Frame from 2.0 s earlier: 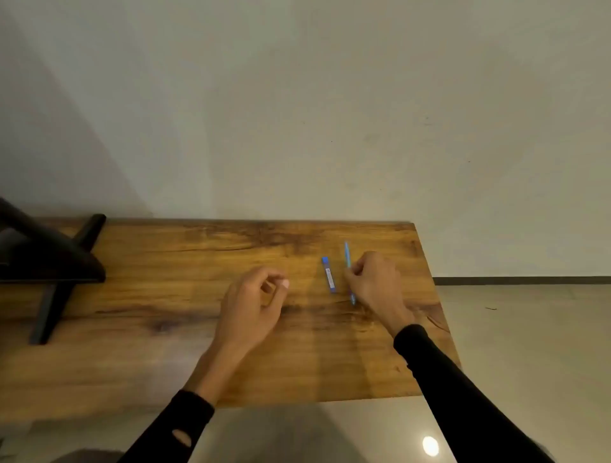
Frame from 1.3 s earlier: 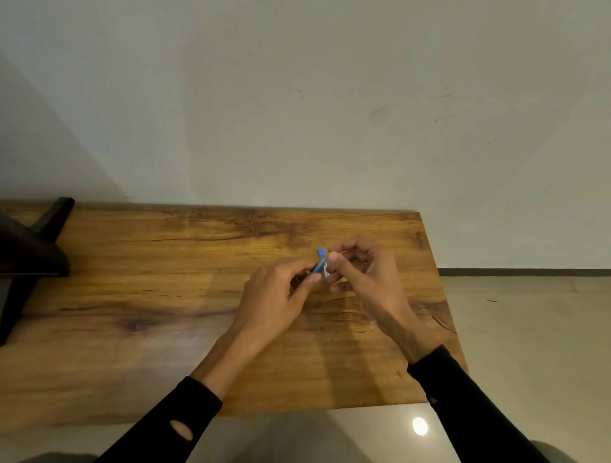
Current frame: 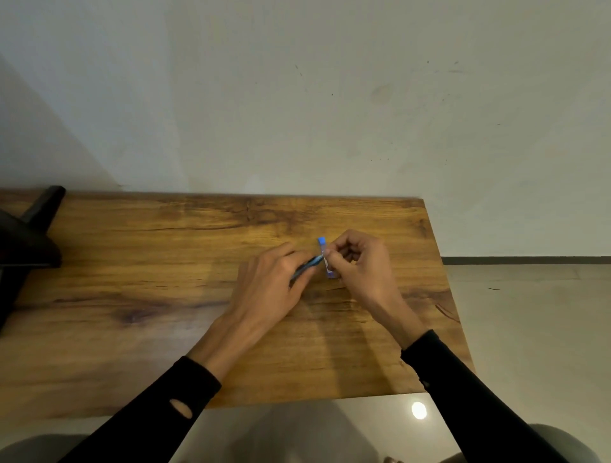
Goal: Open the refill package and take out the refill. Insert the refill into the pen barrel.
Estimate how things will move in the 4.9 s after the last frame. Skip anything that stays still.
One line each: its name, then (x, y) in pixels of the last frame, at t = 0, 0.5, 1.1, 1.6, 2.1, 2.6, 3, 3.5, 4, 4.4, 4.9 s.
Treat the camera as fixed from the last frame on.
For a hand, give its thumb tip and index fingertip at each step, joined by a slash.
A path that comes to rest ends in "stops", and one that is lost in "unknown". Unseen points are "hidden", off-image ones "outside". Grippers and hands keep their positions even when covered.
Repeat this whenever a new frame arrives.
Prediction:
blue mechanical pencil: (303, 269) (293, 262) (231, 309) stops
clear lead refill tube: (327, 263) (327, 263) (326, 264) (316, 274) (351, 275) (334, 263) (312, 286) (319, 279) (363, 267) (383, 262) (369, 268)
small blue tube cap: (322, 241) (322, 241) (316, 246) (304, 253) (312, 262) (319, 271) stops
thin pencil lead: hidden hidden hidden hidden hidden hidden hidden (280, 272) (313, 260) (307, 256) (298, 253)
tiny white pencil eraser: (326, 255) (352, 271) hidden hidden hidden hidden hidden (351, 271) stops
left hand: (312, 265)/(310, 255) (302, 265)/(291, 244) (284, 239)/(284, 240) (306, 248)/(304, 252) (323, 277)/(318, 281) (207, 215)/(293, 202) (209, 218)/(327, 186) (201, 217)/(326, 183) (209, 219)/(323, 188) (204, 217)/(320, 186) (200, 216)/(312, 187)
right hand: (328, 250)/(328, 255) (351, 261)/(360, 275) (327, 269)/(338, 276) (321, 283)/(329, 287) (351, 281)/(359, 287) (336, 272)/(347, 274) (319, 297)/(326, 289) (335, 288)/(340, 283) (376, 281)/(383, 275) (388, 274)/(396, 269) (368, 271)/(385, 270)

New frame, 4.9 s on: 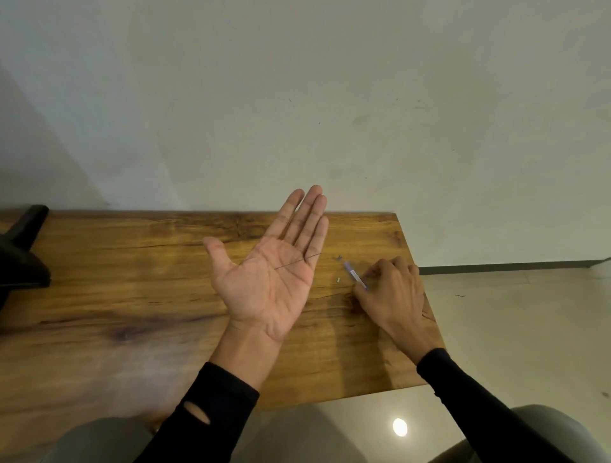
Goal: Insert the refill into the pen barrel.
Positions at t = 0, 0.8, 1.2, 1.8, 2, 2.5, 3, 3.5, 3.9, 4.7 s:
blue mechanical pencil: (238, 315) (238, 315) (266, 290) (292, 267) (344, 256) (353, 251) (348, 249) (345, 247) (343, 247) (318, 236)
thin pencil lead: (297, 261) (302, 250) (305, 244) (365, 199) (398, 167) (375, 186) (369, 189) (358, 204) hidden hidden
left hand: (207, 228)/(307, 202) (221, 229)/(315, 205) (247, 205)/(302, 210) (297, 267)/(285, 266) (355, 246)/(342, 243) (369, 240)/(355, 232) (362, 240)/(349, 233) (359, 237)/(344, 229) (354, 238)/(343, 229) (324, 233)/(317, 225)
right hand: (355, 279)/(369, 277) (302, 268)/(308, 263) (310, 246)/(314, 246) (363, 189)/(365, 194) (398, 164)/(395, 172) (378, 173)/(374, 182) (371, 181)/(370, 188) (364, 193)/(362, 194) (366, 191)/(361, 191) (343, 263)/(340, 258)

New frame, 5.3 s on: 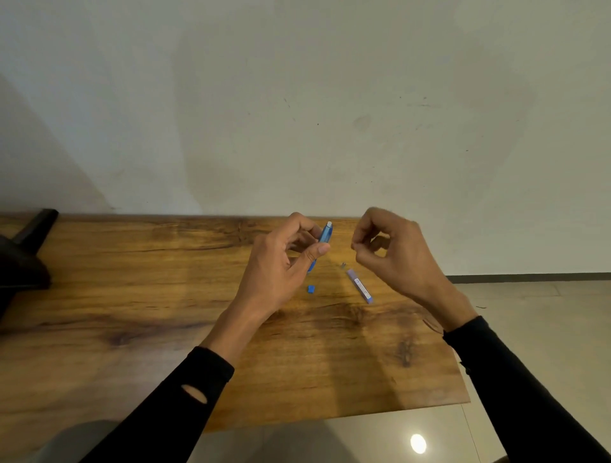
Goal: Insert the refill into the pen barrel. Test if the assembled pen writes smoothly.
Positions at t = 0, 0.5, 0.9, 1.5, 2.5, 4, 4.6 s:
blue mechanical pencil: (320, 246) (328, 249) (331, 249) (322, 244) (328, 248) (499, 127) (494, 121)
translucent pencil end cap: (343, 265) (343, 265) (343, 265) (343, 265) (344, 225) (595, 35) (589, 15)
tiny white pencil eraser: (353, 247) (343, 226) (342, 231) (332, 222) (339, 231) hidden hidden
left hand: (327, 242)/(318, 234) (333, 248)/(325, 238) (336, 250)/(329, 240) (328, 243)/(319, 236) (329, 249)/(323, 240) (324, 180)/(326, 176) (355, 175)/(357, 164)
right hand: (359, 248)/(360, 245) (353, 221)/(346, 222) (350, 228)/(341, 222) (356, 249)/(350, 232) (346, 229)/(344, 225) (569, 25)/(561, 92) (559, 7)/(549, 79)

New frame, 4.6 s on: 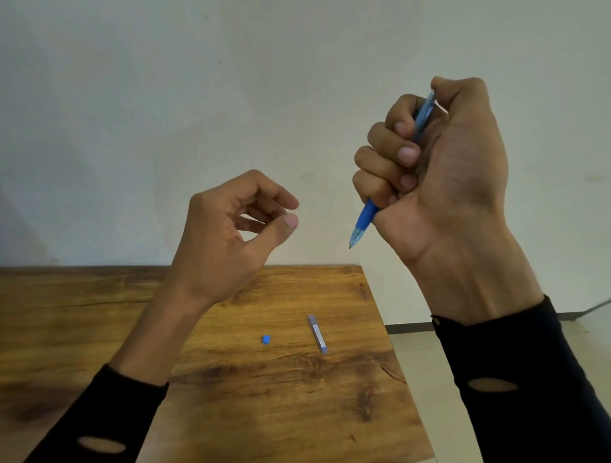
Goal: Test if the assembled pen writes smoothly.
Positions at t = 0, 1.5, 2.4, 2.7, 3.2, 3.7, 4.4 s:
blue mechanical pencil: (393, 169) (390, 173) (384, 179) (387, 177) (390, 178) (389, 178) (350, 313)
translucent pencil end cap: (432, 95) (428, 104) (421, 112) (423, 107) (429, 109) (423, 113) (343, 278)
left hand: (292, 216)/(292, 206) (289, 220)/(289, 209) (289, 221)/(289, 207) (292, 222)/(292, 210) (292, 226)/(292, 212) (302, 244)/(303, 221) (278, 343)/(272, 328)
right hand: (424, 92)/(418, 137) (419, 104)/(416, 142) (414, 109)/(415, 148) (416, 105)/(416, 147) (420, 107)/(418, 147) (418, 109)/(400, 141) (333, 280)/(341, 286)

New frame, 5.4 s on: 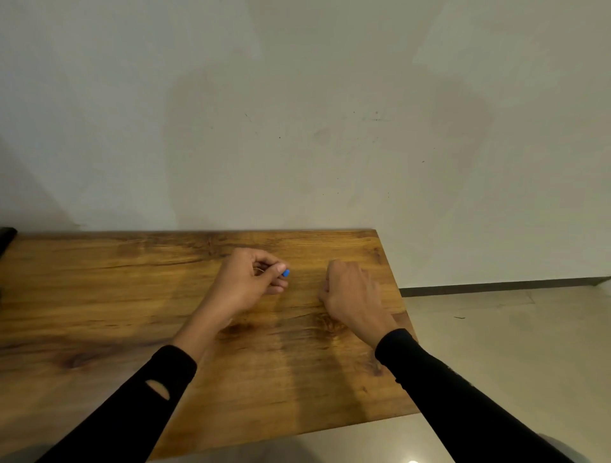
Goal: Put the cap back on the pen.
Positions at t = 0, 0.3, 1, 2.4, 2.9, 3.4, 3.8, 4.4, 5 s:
clear lead refill tube: (329, 286) (328, 284) (307, 282) (292, 270) (293, 268) (293, 269) (291, 268) (291, 268) (307, 283)
small blue tube cap: (285, 273) (284, 269) (279, 265) (286, 257) (288, 256) (288, 255) (283, 253) (283, 251) (302, 272)
left hand: (281, 267)/(287, 270) (281, 263)/(286, 265) (284, 272)/(290, 260) (289, 255)/(282, 250) (291, 256)/(282, 250) (292, 258)/(285, 252) (286, 258)/(281, 250) (286, 256)/(286, 247) (282, 272)/(288, 258)
right hand: (327, 285)/(331, 282) (324, 287)/(332, 277) (309, 282)/(325, 283) (291, 271)/(299, 275) (291, 270)/(299, 273) (293, 269)/(301, 275) (290, 263)/(298, 271) (292, 266)/(298, 272) (306, 284)/(319, 288)

